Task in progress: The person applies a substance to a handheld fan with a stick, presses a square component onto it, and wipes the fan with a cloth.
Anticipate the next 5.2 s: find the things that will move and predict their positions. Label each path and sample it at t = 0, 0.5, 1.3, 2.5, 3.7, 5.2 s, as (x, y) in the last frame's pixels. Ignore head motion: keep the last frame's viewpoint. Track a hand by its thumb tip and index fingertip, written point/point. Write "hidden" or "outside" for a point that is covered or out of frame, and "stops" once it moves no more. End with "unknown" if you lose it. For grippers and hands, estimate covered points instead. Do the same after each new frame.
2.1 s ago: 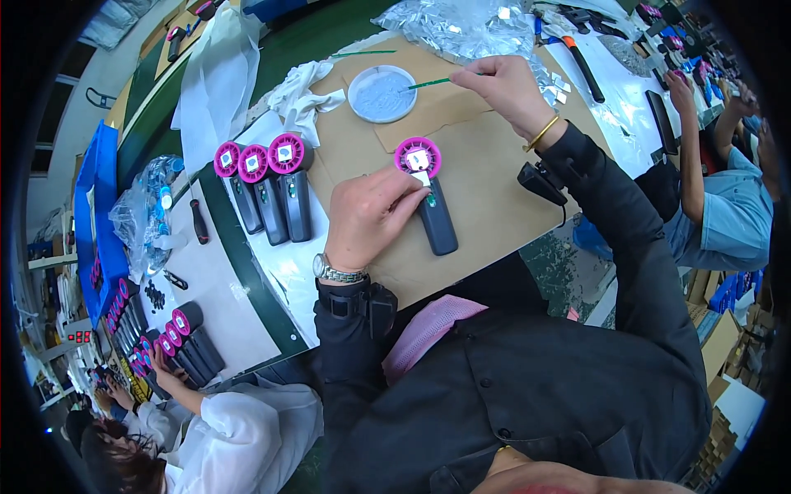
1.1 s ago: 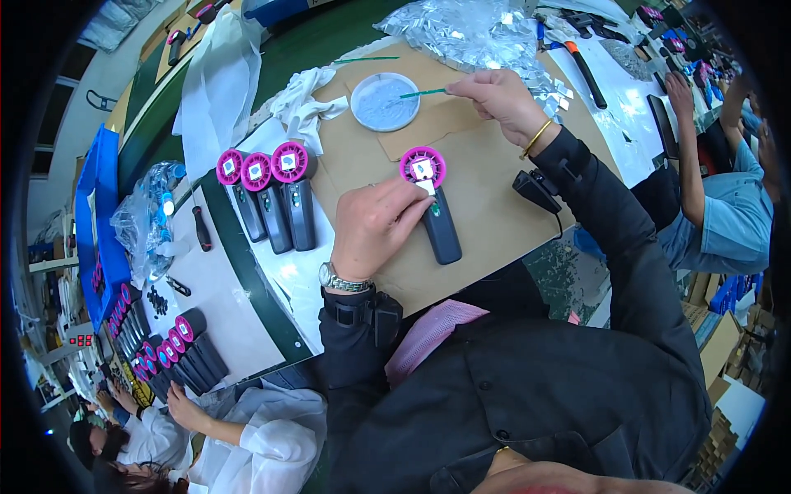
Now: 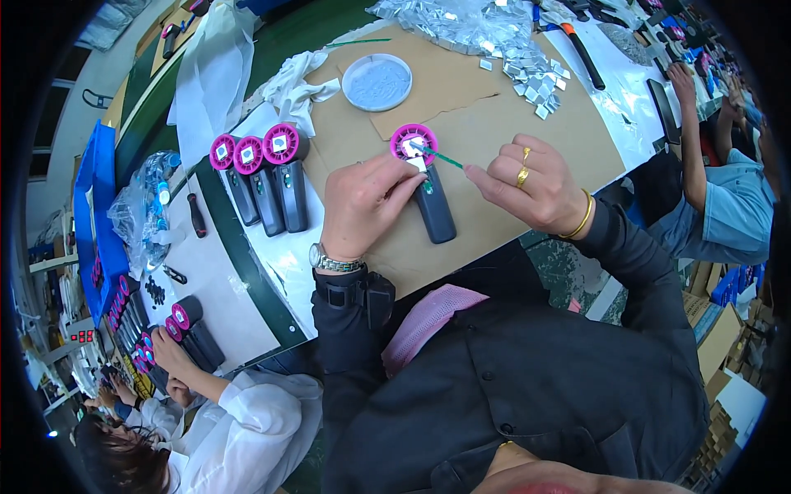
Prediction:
green applicator stick: (444, 158) (459, 156) (452, 104) (423, 85) stops
small silver square plate: hidden hidden hidden (509, 53) (415, 150) (418, 149)
left hand: (416, 179)/(411, 172) (416, 179)/(411, 173) (418, 181)/(409, 176) (421, 183)/(399, 144) (416, 173)/(393, 108) (415, 175)/(399, 115)
right hand: (492, 184)/(474, 169) (496, 173)/(487, 161) (495, 107)/(485, 111) (491, 56)/(493, 51) (413, 142)/(411, 122) (427, 103)/(440, 81)

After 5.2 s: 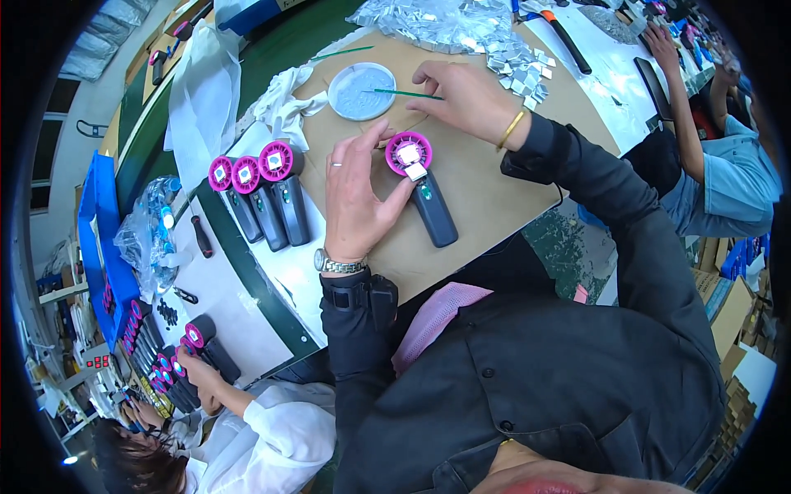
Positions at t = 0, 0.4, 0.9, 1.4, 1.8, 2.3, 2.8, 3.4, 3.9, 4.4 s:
green applicator stick: (407, 94) (405, 94) (397, 80) (383, 89) (419, 72) (429, 72) (427, 78) (422, 70) (419, 83) (421, 65)
left hand: (410, 180)/(388, 122) (414, 182)/(389, 123) (411, 182)/(403, 168) (416, 185)/(407, 174) (416, 184)/(409, 175) (417, 184)/(409, 175) (418, 185)/(409, 176) (418, 186)/(409, 179) stops
right hand: (415, 106)/(426, 83) (421, 101)/(426, 85) (417, 79)/(420, 75) (400, 84)/(405, 80) (437, 72)/(439, 63) (446, 67)/(451, 65) (441, 69)/(448, 71) (446, 66)/(445, 70) (440, 74)/(437, 77) (454, 63)/(447, 69)

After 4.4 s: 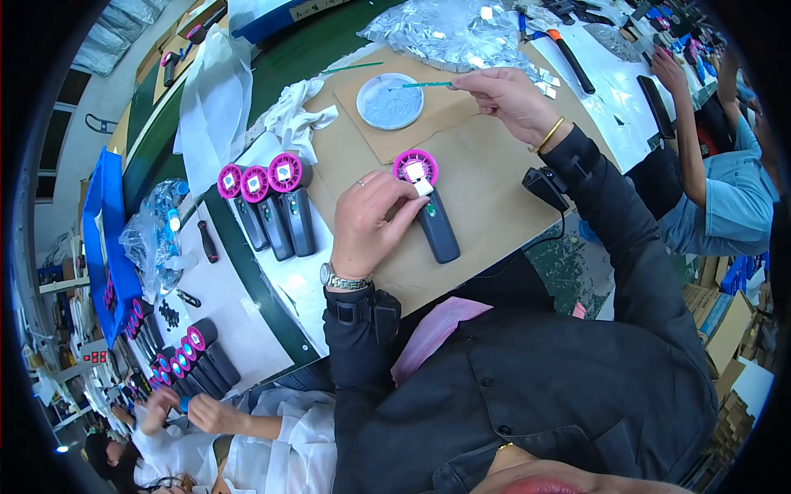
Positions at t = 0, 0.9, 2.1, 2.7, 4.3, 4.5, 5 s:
green applicator stick: (428, 84) (453, 184) (430, 111) stops
white square component: (423, 186) (419, 185) (419, 183) (411, 172) (412, 173) (409, 174) (415, 171)
left hand: (421, 203)/(410, 198) (416, 197)/(397, 193) (418, 196)/(397, 194) (412, 189)/(388, 144) unknown
right hand: (460, 82)/(452, 88) (491, 187)/(483, 177) (443, 153)/(436, 133) (429, 177)/(419, 167) (426, 176)/(414, 165) (427, 185)/(411, 170) (437, 183)/(420, 138)

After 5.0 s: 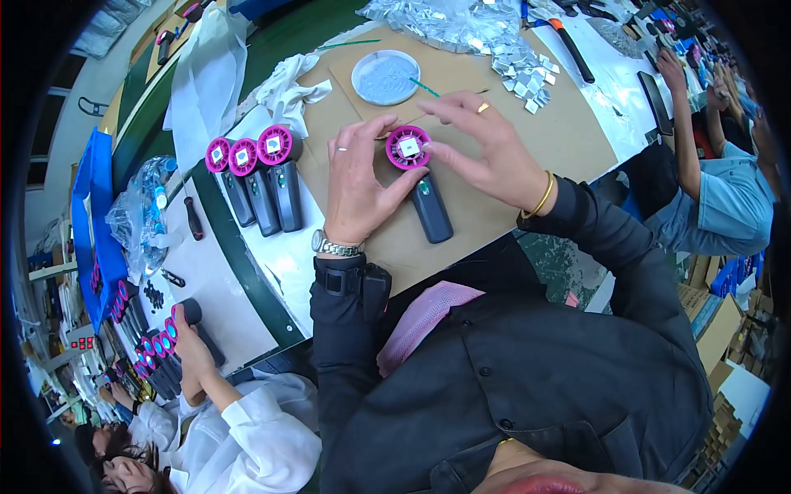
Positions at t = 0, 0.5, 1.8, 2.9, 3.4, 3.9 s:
green applicator stick: (428, 89) (428, 89) (432, 66) (429, 75) (421, 51) (421, 77)
right hand: (431, 159)/(416, 113) (414, 151)/(413, 118) (447, 61)/(451, 57) (442, 65)/(449, 68) (445, 49)/(445, 56) (440, 70)/(443, 76)

